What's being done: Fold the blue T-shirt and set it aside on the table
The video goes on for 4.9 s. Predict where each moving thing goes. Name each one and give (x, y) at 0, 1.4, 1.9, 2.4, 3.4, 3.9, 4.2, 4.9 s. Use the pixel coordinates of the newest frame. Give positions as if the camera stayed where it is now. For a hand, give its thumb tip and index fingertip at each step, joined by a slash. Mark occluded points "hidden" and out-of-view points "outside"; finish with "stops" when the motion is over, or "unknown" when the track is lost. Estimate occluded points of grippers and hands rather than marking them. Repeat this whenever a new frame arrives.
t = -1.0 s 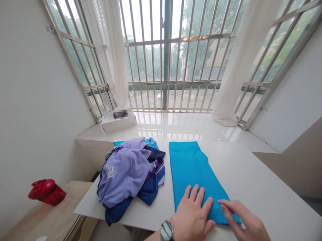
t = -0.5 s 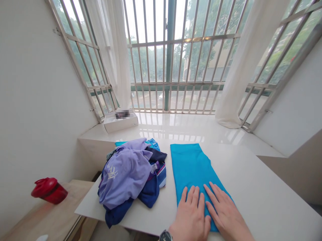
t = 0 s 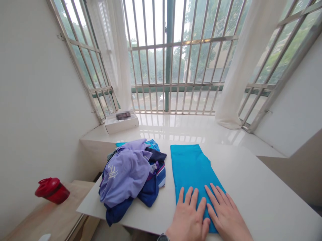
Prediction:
left hand: (207, 220)/(207, 199) (195, 230)/(197, 203) (193, 223)/(196, 199) (196, 201)/(194, 194) (199, 199)/(196, 180) (199, 201)/(196, 183) stops
right hand: (207, 203)/(204, 188) (204, 228)/(199, 198) unknown

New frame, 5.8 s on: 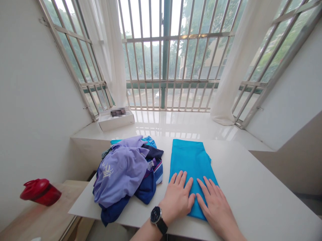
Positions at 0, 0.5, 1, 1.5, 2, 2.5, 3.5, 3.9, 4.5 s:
bright blue T-shirt: (192, 173) (192, 173) (192, 173) (192, 174) (192, 173) (192, 174) (193, 176) (195, 187) (195, 195)

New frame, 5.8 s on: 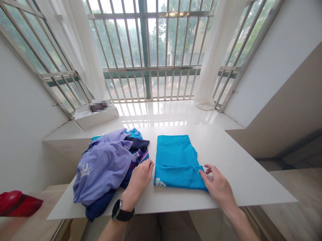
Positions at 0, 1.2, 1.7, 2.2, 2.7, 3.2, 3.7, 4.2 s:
bright blue T-shirt: (178, 163) (177, 160) (176, 160) (177, 161) (184, 166) (185, 161) (181, 166) (187, 164)
left hand: (153, 163)/(154, 168) (178, 187)/(177, 168) (174, 184)/(175, 168) (185, 193)/(180, 172) (181, 180)/(183, 170) (168, 164)/(167, 154) (187, 206)/(176, 181) (194, 204)/(191, 186)
right hand: (200, 170)/(203, 168) (179, 185)/(180, 166) (182, 187)/(181, 167) (191, 181)/(186, 164) (189, 184)/(192, 166) (191, 171)/(194, 158) (196, 160)/(186, 151) (195, 176)/(191, 162)

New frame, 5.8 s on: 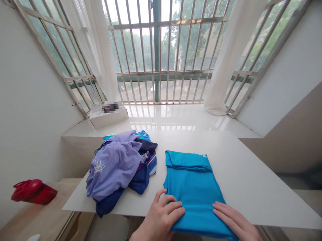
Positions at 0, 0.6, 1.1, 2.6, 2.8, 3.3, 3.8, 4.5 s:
bright blue T-shirt: (194, 191) (191, 176) (189, 173) stops
left hand: (181, 224)/(186, 212) (176, 179)/(171, 185) (172, 173)/(167, 180) (176, 169)/(174, 171) (176, 169)/(174, 171) (177, 166)/(177, 165) (177, 168)/(178, 164) (176, 166)/(175, 168)

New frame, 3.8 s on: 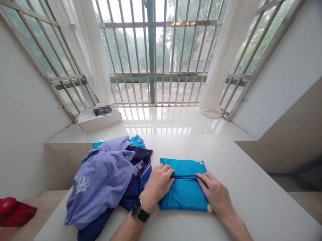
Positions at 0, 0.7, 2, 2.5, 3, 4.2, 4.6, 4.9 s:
bright blue T-shirt: (185, 183) (185, 183) (185, 185) (191, 186) (187, 177) (179, 168) (177, 167) (177, 167)
left hand: (174, 179)/(176, 174) (173, 176)/(172, 178) (173, 179)/(172, 179) (183, 185)/(181, 183) (175, 181)/(178, 179) (173, 169)/(168, 165) (168, 166)/(166, 163) (164, 162)/(161, 163)
right hand: (198, 177)/(195, 175) (200, 177)/(198, 175) (202, 181)/(201, 183) (199, 190)/(203, 188) (196, 190)/(201, 192) (188, 153)/(195, 161) (190, 154)/(195, 161) (193, 157)/(197, 164)

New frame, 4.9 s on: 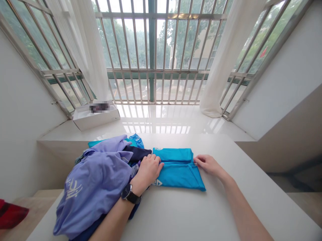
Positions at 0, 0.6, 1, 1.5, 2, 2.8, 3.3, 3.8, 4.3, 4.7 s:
left hand: (163, 163)/(160, 164) (156, 166)/(153, 168) (155, 164)/(154, 164) (158, 161)/(159, 158) (158, 160)/(159, 161) (157, 162)/(159, 164) (157, 163)/(159, 166) (165, 164)/(164, 163) (160, 163)/(163, 164) (159, 165)/(163, 166)
right hand: (194, 158)/(197, 166) (192, 166)/(198, 169) (192, 165)/(195, 167) (192, 160)/(190, 155) (193, 158)/(191, 159) (180, 163)/(177, 160) (181, 160)/(177, 161) stops

